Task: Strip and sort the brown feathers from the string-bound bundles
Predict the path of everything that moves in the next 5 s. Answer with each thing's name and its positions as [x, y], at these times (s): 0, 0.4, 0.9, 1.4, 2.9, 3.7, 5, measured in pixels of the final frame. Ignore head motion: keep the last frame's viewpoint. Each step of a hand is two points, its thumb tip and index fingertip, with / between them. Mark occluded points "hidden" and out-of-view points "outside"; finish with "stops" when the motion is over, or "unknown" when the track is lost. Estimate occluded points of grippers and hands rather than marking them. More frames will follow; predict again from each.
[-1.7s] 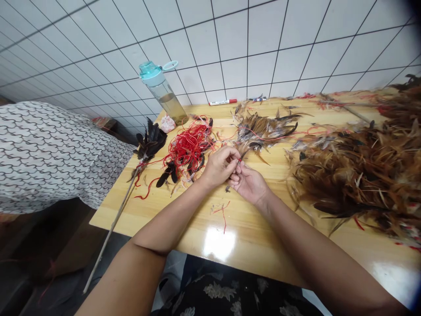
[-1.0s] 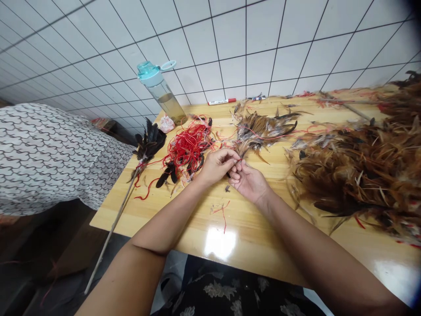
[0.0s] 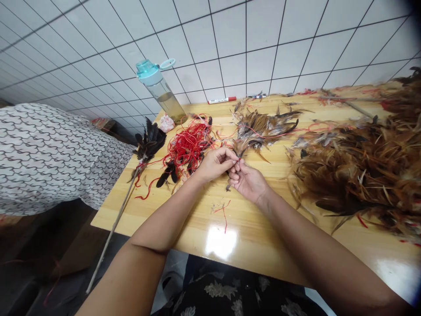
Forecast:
small brown feather bundle tied with red string: [239, 154] [239, 155] [239, 156] [237, 156] [235, 162] [235, 160] [236, 166]
right hand: [239, 158]/[239, 167] [239, 156]/[239, 168] [239, 156]/[239, 170] [238, 155]/[235, 165] [232, 163]/[238, 166] [239, 161]/[239, 161] [241, 165]/[237, 165]

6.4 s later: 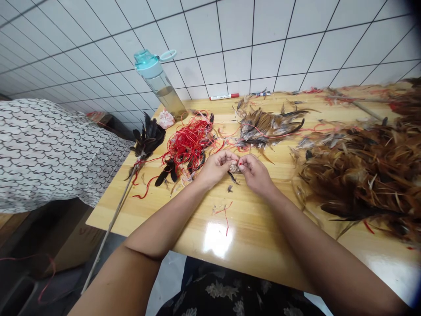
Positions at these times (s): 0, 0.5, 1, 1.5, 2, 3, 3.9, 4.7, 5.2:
left hand: [238, 162]/[237, 160] [241, 162]/[236, 162] [239, 161]/[235, 161] [240, 164]/[233, 162] [239, 170]/[238, 165] [238, 172]/[236, 167] [237, 173]/[237, 168] [234, 173]/[237, 173] [236, 173]/[237, 174]
right hand: [241, 166]/[240, 167] [242, 168]/[237, 167] [241, 165]/[240, 166] [240, 164]/[241, 166] [242, 166]/[238, 166] [240, 176]/[241, 173] [243, 166]/[237, 170] [240, 170]/[239, 171] [240, 170]/[237, 174]

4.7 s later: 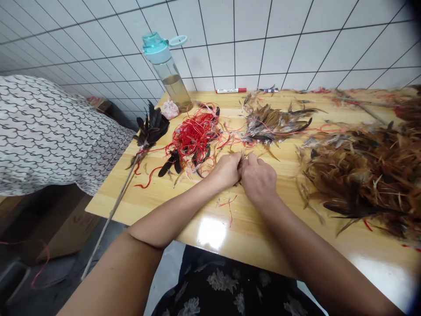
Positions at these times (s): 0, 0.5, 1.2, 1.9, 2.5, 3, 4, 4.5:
small brown feather bundle tied with red string: [241, 163] [241, 164] [246, 164] [246, 163] [242, 160] [244, 157] [248, 161] [249, 159]
left hand: [240, 167]/[243, 168] [242, 167]/[242, 168] [242, 169]/[243, 166] [243, 168]/[241, 167] [247, 163]/[242, 162] [244, 161]/[240, 159] [242, 163]/[243, 162] [240, 161]/[243, 162]
right hand: [246, 164]/[244, 166] [246, 165]/[243, 168] [249, 162]/[245, 162] [250, 164]/[246, 165] [245, 165]/[242, 163] [249, 163]/[244, 162] [250, 164]/[246, 164] [260, 152]/[255, 152]

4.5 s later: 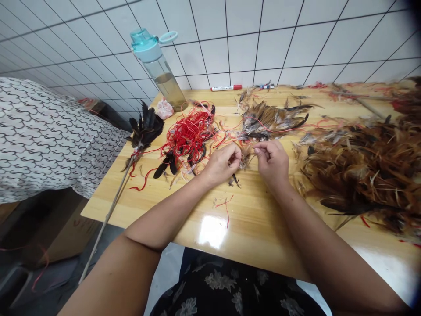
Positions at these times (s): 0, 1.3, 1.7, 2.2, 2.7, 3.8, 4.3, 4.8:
right hand: [256, 150]/[250, 150] [246, 157]/[244, 159] [249, 159]/[245, 161] [251, 157]/[247, 159] [251, 154]/[248, 156] [248, 158]/[245, 161] [250, 162]/[244, 160] [251, 153]/[247, 155]

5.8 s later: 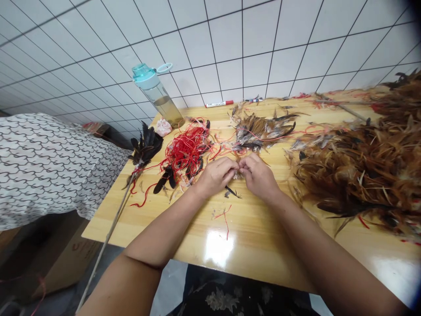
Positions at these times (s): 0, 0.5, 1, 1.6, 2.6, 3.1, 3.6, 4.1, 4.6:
small brown feather bundle tied with red string: [238, 169] [239, 169] [240, 169] [241, 167] [226, 153] [226, 157] [213, 149] [218, 153] [231, 161]
left hand: [235, 170]/[238, 171] [235, 170]/[236, 171] [233, 171]/[236, 173] [231, 173]/[235, 175] [233, 161]/[232, 160] [235, 163]/[232, 163] [222, 152]/[220, 154] [227, 158]/[227, 158] [236, 169]/[236, 170]
right hand: [243, 169]/[239, 170] [244, 170]/[240, 170] [247, 169]/[246, 170] [249, 168]/[246, 169] [237, 168]/[238, 167] [241, 165]/[239, 169] [245, 164]/[243, 169] [250, 158]/[247, 152] [237, 168]/[236, 162]

